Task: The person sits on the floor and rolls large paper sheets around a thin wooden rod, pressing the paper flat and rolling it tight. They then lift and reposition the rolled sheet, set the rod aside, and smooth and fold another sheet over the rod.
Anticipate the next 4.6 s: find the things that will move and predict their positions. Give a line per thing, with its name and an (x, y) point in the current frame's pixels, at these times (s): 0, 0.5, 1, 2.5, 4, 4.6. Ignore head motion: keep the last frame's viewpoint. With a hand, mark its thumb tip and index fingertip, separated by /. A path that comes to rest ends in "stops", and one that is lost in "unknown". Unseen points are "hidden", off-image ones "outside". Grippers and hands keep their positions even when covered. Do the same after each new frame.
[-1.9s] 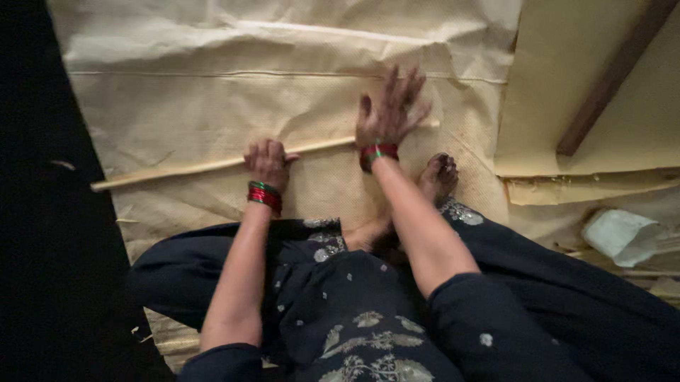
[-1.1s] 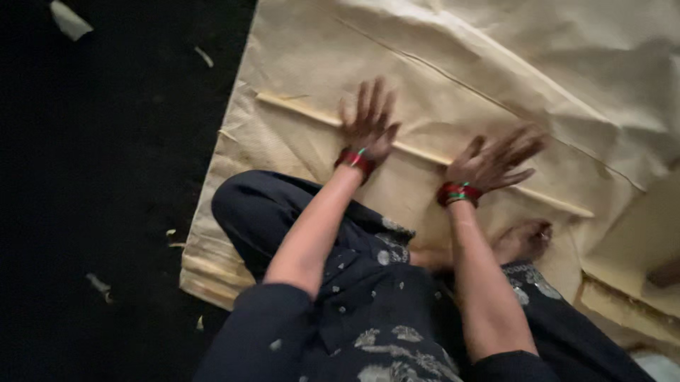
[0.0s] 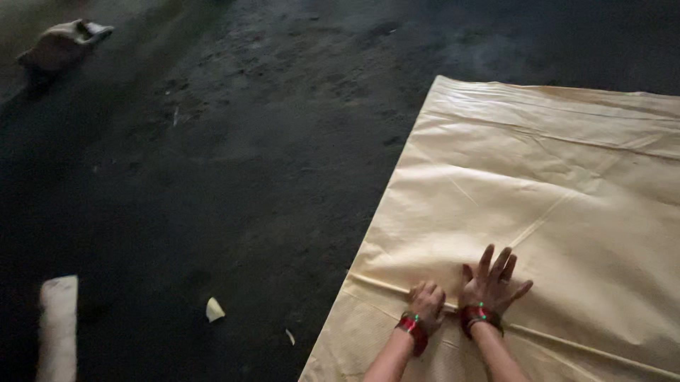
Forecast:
thin rod wrapped in tan paper: (499, 326) outside outside outside outside outside
left hand: (451, 306)/(450, 281) outside (464, 356)/(447, 321) outside outside outside/(410, 380)
right hand: (463, 264)/(489, 242) outside (468, 375)/(498, 355) outside outside (521, 363)/(564, 342)

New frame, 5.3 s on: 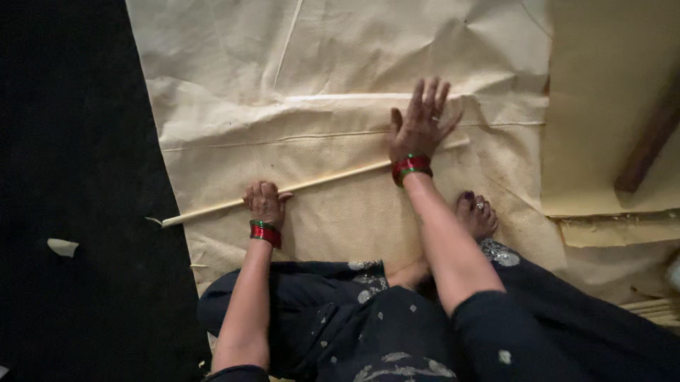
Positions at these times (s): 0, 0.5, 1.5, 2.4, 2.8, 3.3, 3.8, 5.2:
thin rod wrapped in tan paper: (317, 181) (378, 191) (355, 119) (361, 170) (353, 159) (343, 162) (352, 149) (344, 178)
left hand: (293, 193)/(273, 188) (335, 195)/(324, 183) (272, 104)/(239, 86) (314, 193)/(303, 184) (315, 180)/(307, 174) (317, 180)/(309, 168) (321, 165)/(318, 161) (305, 192)/(304, 186)
right hand: (394, 109)/(423, 78) (344, 180)/(351, 149) (306, 125)/(313, 88) (402, 121)/(436, 90) (391, 93)/(423, 58) (385, 92)/(419, 59) (389, 122)/(387, 109) unknown

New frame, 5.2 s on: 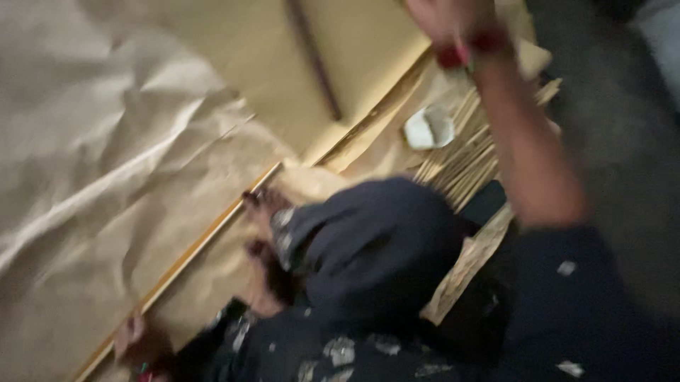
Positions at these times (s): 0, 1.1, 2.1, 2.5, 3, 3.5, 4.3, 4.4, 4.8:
thin rod wrapped in tan paper: (178, 271) (170, 282) (157, 257) (148, 271) (145, 270) stops
left hand: (143, 312)/(139, 308) (146, 323)/(136, 318) (162, 256)/(134, 256) (176, 241)/(149, 241) (178, 237)/(153, 236) stops

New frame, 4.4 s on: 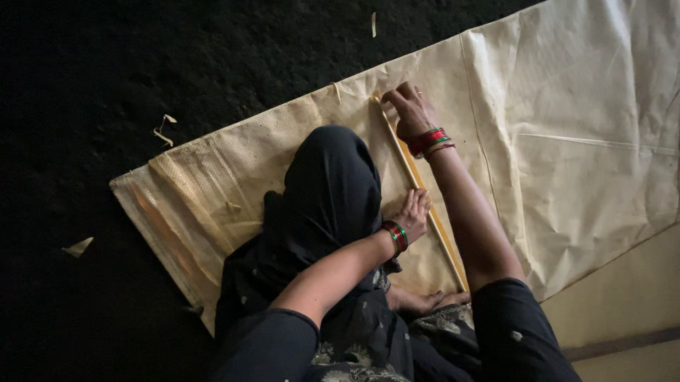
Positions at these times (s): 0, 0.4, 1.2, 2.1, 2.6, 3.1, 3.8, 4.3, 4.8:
thin rod wrapped in tan paper: (424, 202) (425, 201) (423, 203) (419, 204) (414, 201) (404, 194) (377, 179) (390, 192) (393, 189)
left hand: (425, 217)/(431, 197) (425, 215)/(430, 196) (422, 217)/(428, 197) (409, 221)/(426, 214) (403, 214)/(425, 210) (396, 208)/(414, 207) (349, 179)/(376, 179) (370, 190)/(390, 195) (379, 201)/(399, 200)
right hand: (401, 110)/(373, 91) (403, 116)/(376, 97) (418, 169)/(399, 152) (439, 212)/(419, 195) (446, 242)/(431, 227) (468, 292)/(459, 278) outside (435, 279)/(444, 287) (454, 290)/(459, 278)

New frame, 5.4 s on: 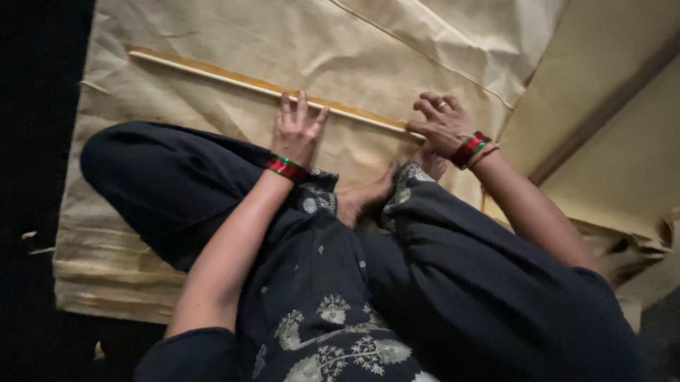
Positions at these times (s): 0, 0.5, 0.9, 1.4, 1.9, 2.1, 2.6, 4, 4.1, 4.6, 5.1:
thin rod wrapped in tan paper: (294, 98) (288, 102) (280, 102) (283, 108) (287, 108) (290, 107) (290, 100) (291, 100) (288, 99) (292, 101) (294, 99)
left hand: (314, 126)/(327, 108) (306, 130)/(322, 111) (300, 131)/(316, 113) (291, 136)/(313, 117) (294, 135)/(314, 115) (298, 135)/(316, 115) (311, 131)/(324, 111) (315, 131)/(328, 110) (316, 131)/(328, 109) (320, 128)/(334, 108) (329, 128)/(338, 110)
right hand: (420, 138)/(409, 130) (448, 140)/(429, 138) (449, 141)/(424, 140) (472, 150)/(445, 147) (493, 155)/(465, 151) (473, 147)/(453, 139) (377, 110)/(347, 110) (396, 119)/(378, 114) (365, 107)/(339, 102) (341, 98)/(324, 95) (315, 98)/(297, 92)

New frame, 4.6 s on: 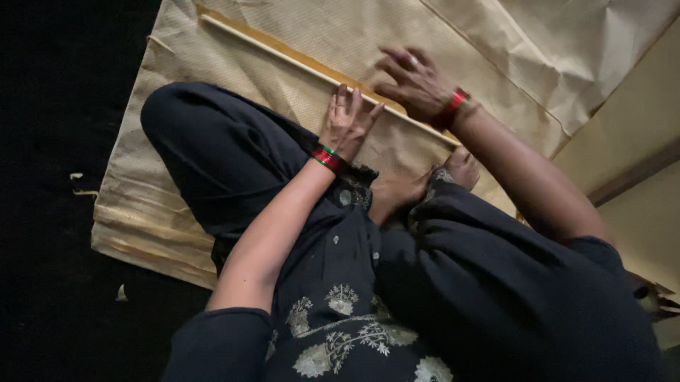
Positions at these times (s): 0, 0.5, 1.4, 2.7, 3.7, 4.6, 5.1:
thin rod wrapped in tan paper: (342, 87) (345, 85) (351, 84) (374, 84) outside (327, 109) (377, 67)
left hand: (364, 119)/(381, 101) (372, 120)/(386, 104) (379, 117)/(392, 100) (380, 47)/outside (417, 1)/outside (312, 83)/(301, 41) outside
right hand: (392, 93)/(376, 87) (367, 88)/(350, 79) (352, 97)/(357, 81) (421, 80)/(462, 66) outside (418, 166)/(463, 167) (491, 99)/(540, 106)

